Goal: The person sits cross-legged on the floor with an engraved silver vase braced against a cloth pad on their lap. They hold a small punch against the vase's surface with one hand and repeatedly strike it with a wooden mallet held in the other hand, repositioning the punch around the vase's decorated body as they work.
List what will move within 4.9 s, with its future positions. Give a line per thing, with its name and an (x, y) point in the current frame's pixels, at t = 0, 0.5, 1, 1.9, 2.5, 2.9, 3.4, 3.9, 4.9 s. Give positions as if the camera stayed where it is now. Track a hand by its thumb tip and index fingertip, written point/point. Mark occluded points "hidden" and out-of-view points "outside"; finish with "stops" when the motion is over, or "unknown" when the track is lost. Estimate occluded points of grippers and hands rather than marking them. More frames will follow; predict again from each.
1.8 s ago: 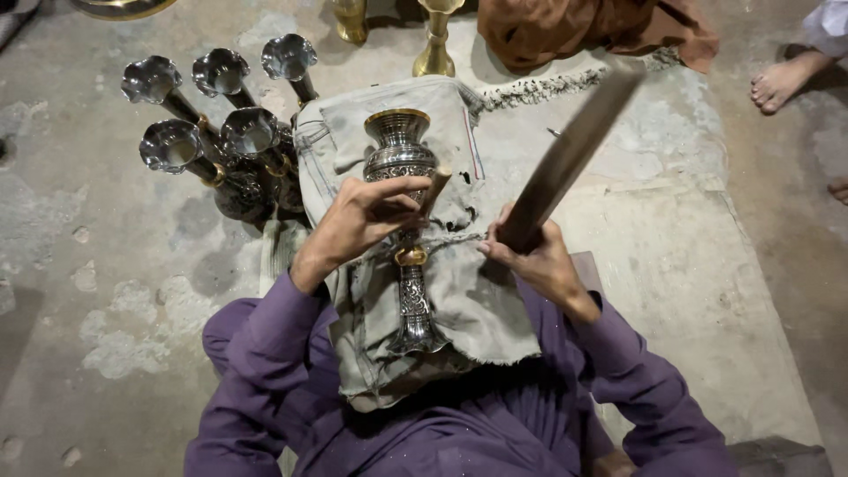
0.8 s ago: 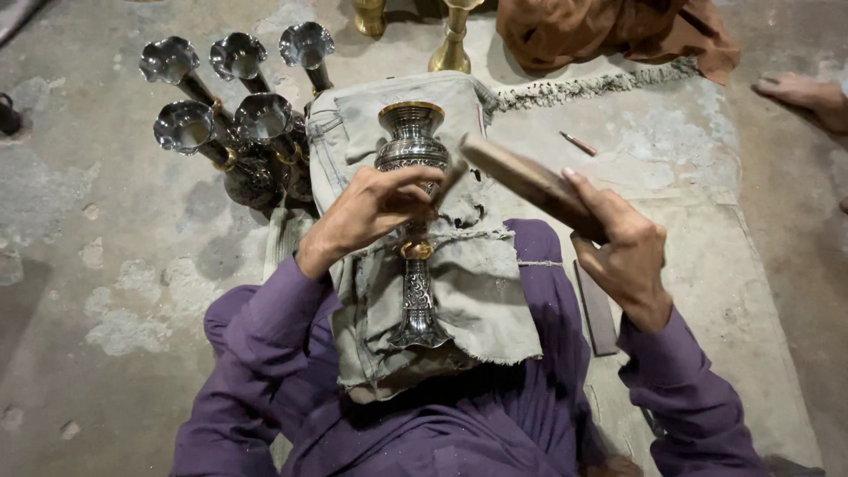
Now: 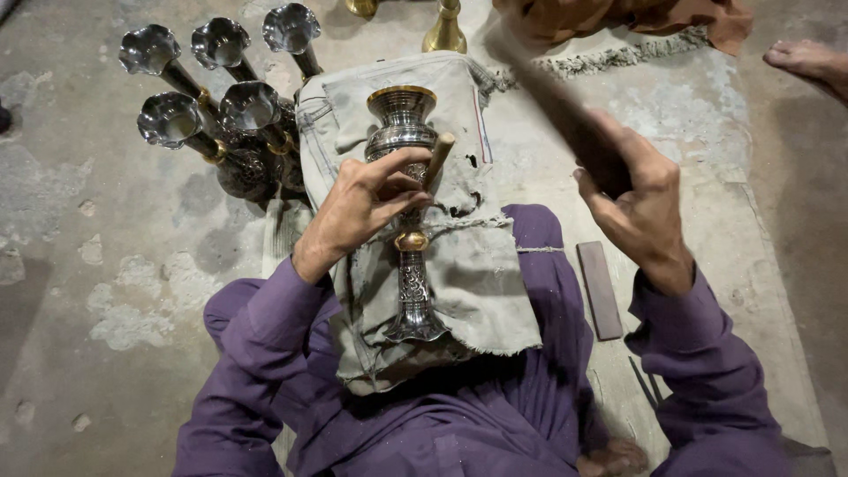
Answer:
flat wooden mallet stick: (567, 117) (474, 105) (419, 82) (388, 100) (425, 142) (439, 137) (462, 176) (431, 202) (423, 171)
small punch: (435, 164) (369, 146) (323, 127) (316, 120) (332, 142) (334, 159) (355, 185) (367, 195) (330, 172)
left hand: (425, 198)/(431, 156) (359, 172)/(365, 136) (314, 150)/(318, 115) (307, 141)/(311, 106) (318, 164)/(327, 136) (321, 181)/(333, 152) (341, 203)/(354, 178) (356, 219)/(363, 191) (317, 192)/(323, 168)
right hand: (578, 176)/(580, 111) (475, 152)/(474, 101) (421, 136)/(418, 96) (412, 127)/(399, 84) (363, 203)/(372, 191) (415, 192)/(424, 162) (433, 219)/(443, 197) (449, 229)/(448, 203) (416, 207)/(413, 186)

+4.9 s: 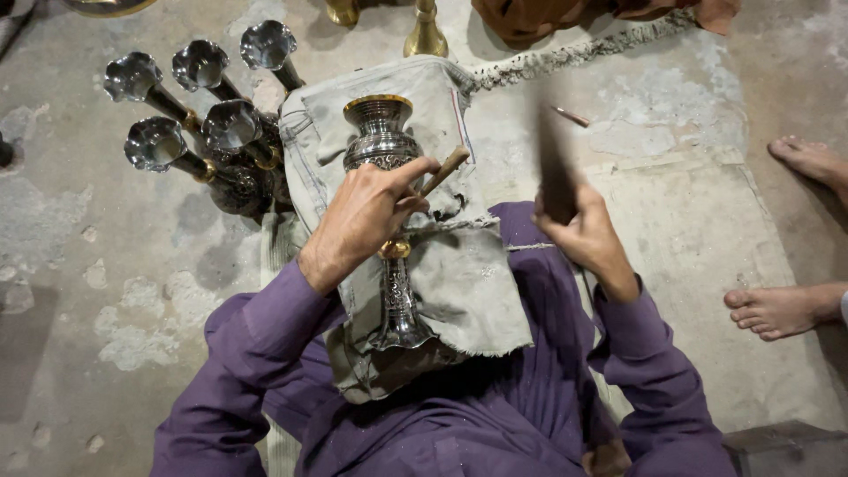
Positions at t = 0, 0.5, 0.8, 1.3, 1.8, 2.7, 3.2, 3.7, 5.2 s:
flat wooden mallet stick: (554, 166) (524, 161) (500, 159) (594, 176) (661, 215) (562, 424) (750, 165) (721, 190) (708, 186)
small punch: (443, 174) (429, 163) (426, 158) (529, 181) (605, 211) (528, 186) (591, 215) (597, 222) (566, 233)
engraved silver vase with gold bands: (391, 221) (391, 221) (391, 221) (391, 221) (391, 221) (572, 250) (611, 317) stops
left hand: (422, 203)/(433, 168) (408, 190)/(422, 156) (405, 184)/(419, 148) (508, 208)/(525, 169) (578, 232)/(610, 199) (541, 228)/(528, 180) (572, 249)/(589, 198) (573, 262)/(591, 208) (549, 275)/(561, 219)
right hand: (541, 215)/(539, 187) (519, 208)/(523, 179) (520, 200)/(524, 174) (611, 225)/(612, 198) (693, 262)/(687, 230) (565, 427)/(530, 421) (636, 269)/(653, 240) (723, 237)/(764, 174) (735, 259)/(751, 185)

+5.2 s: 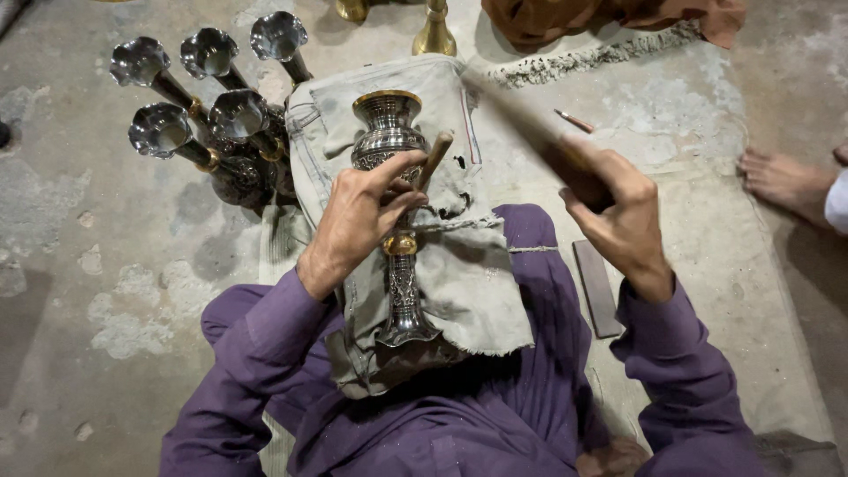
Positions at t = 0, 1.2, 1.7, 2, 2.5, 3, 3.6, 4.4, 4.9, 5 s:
flat wooden mallet stick: (543, 139) (548, 154) (560, 150) (471, 236) (381, 390) (548, 214) (515, 115) (477, 175) (498, 144) (515, 107)
small punch: (431, 164) (423, 171) (418, 174) (350, 162) (321, 166) (370, 181) (374, 187) (365, 182) stops
engraved silver vase with gold bands: (398, 217) (398, 217) (398, 217) (398, 217) (375, 223) (321, 249) stops
left hand: (421, 197)/(425, 153) (405, 205)/(413, 164) (401, 208)/(409, 166) (360, 186)/(353, 149) (337, 201)/(324, 156) (365, 216)/(368, 168) (361, 223)/(370, 177) (361, 218)/(365, 173) (357, 221)/(357, 173) (356, 221)/(356, 174)
right hand: (566, 196)/(568, 137) (562, 211)/(568, 152) (558, 217)/(561, 158) (519, 280)/(496, 229) (377, 379)/(363, 374) (437, 280)/(450, 251) (525, 198)/(524, 137) (517, 215)/(503, 154) (539, 190)/(524, 126) (533, 192)/(524, 122)

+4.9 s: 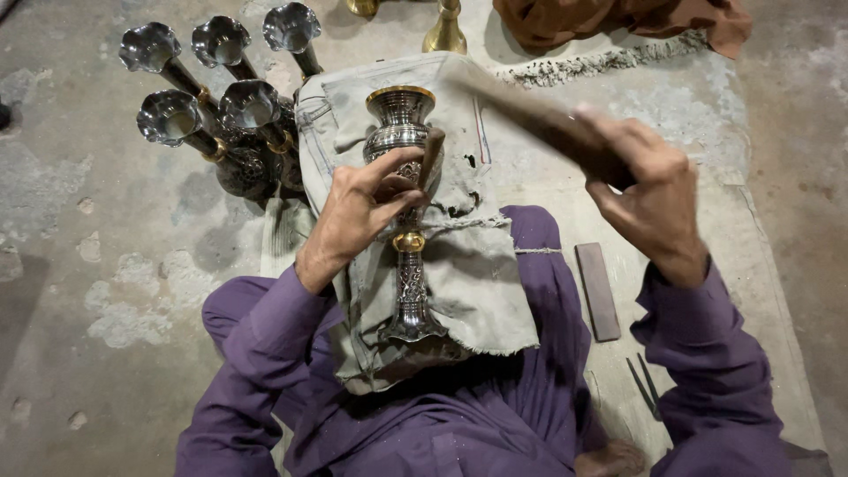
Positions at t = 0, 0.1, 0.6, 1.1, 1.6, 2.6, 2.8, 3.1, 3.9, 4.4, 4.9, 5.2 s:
flat wooden mallet stick: (554, 130) (576, 95) (578, 98) (579, 109) (583, 118) (564, 165) (508, 224) (428, 377) (595, 206) (590, 115) (577, 168) (547, 166)
small punch: (428, 160) (429, 160) (432, 162) (432, 163) (435, 163) (437, 166) (377, 154) (354, 146) (444, 176) (450, 177) (461, 188) (449, 174)
engraved silver vase with gold bands: (407, 215) (407, 215) (407, 215) (407, 215) (407, 215) (407, 215) (407, 215) (416, 212) (421, 227) stops
left hand: (420, 196)/(424, 152) (419, 196)/(423, 152) (422, 196)/(428, 153) (421, 193)/(429, 152) (417, 194)/(431, 152) (419, 202)/(433, 157) (392, 177)/(382, 138) (371, 177)/(356, 139) (429, 201)/(440, 163) (434, 210)/(452, 165) (442, 219)/(462, 179) (438, 208)/(447, 165)
right hand: (589, 173)/(582, 113) (585, 174)/(585, 108) (585, 186)/(589, 125) (583, 191)/(588, 128) (587, 192)/(594, 128) (594, 199)/(593, 140) (555, 270)/(534, 230) (448, 354)/(423, 347) (499, 266)/(511, 231) (574, 197)/(597, 151) (583, 207)/(599, 162) (576, 218)/(576, 161)

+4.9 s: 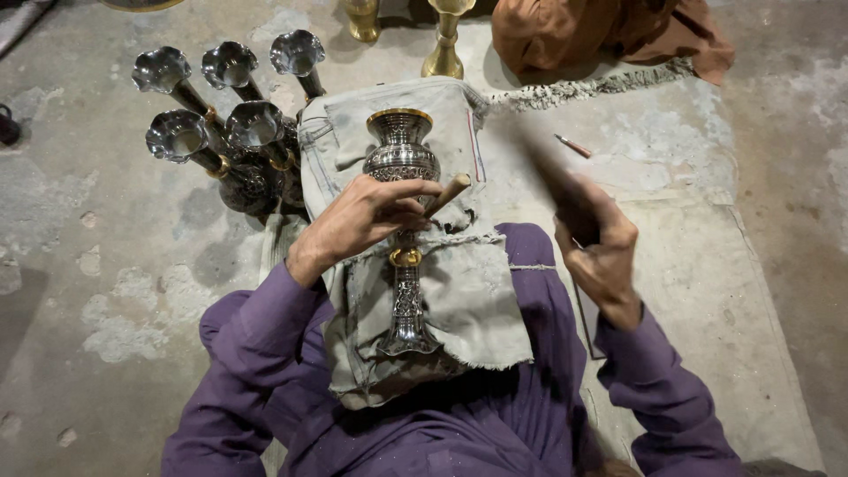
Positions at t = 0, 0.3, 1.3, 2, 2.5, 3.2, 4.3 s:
flat wooden mallet stick: (554, 179) (527, 178) (556, 186) (572, 167) (573, 195) (583, 174) (403, 399)
small punch: (444, 197) (432, 184) (435, 183) (439, 191) (441, 194) (442, 200) (360, 190)
left hand: (426, 227)/(445, 189) (422, 216)/(431, 175) (422, 214)/(430, 176) (422, 220)/(434, 180) (422, 222)/(436, 181) (423, 227)/(437, 187) (370, 221)/(363, 181)
right hand: (561, 217)/(573, 173) (555, 227)/(553, 173) (572, 232)/(565, 180) (571, 232)/(584, 180) (578, 240)/(581, 188) (582, 235)/(599, 180) (404, 393)/(392, 389)

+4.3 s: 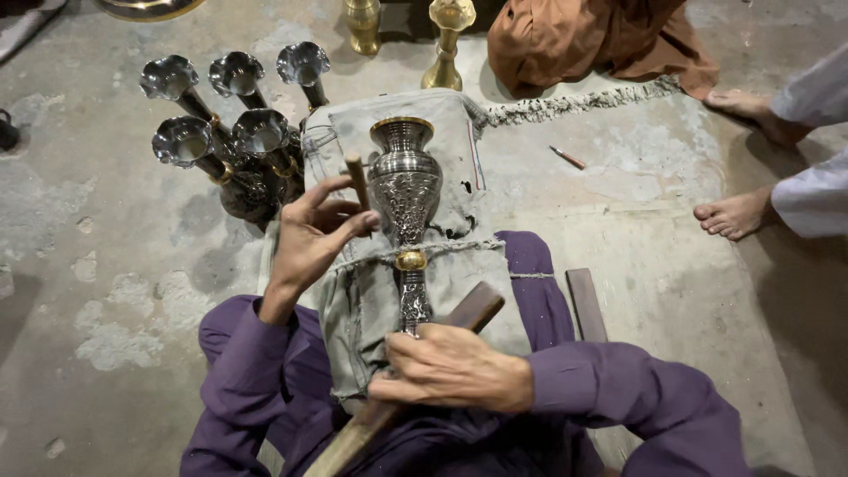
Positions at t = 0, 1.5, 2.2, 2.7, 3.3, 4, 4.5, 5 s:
flat wooden mallet stick: (400, 391) (522, 190) (560, 143) (546, 162) (572, 180) (565, 146) (562, 195) (597, 208)
small punch: (360, 187) (441, 210) (423, 196) (425, 197) (426, 199) (426, 202) (422, 206) (451, 209)
left hand: (369, 217)/(364, 179) (417, 237)/(438, 200) (415, 223)/(424, 187) (413, 226)/(421, 188) (417, 227)/(425, 187) (418, 229)/(422, 191) (415, 236)/(421, 197) (431, 236)/(448, 199)
right hand: (401, 385)/(389, 381) (568, 222)/(562, 173) (567, 201)/(573, 141) (581, 207)/(573, 147) (585, 223)/(569, 163) (585, 224)/(574, 161) (578, 231)/(564, 179) (494, 279)/(503, 260)

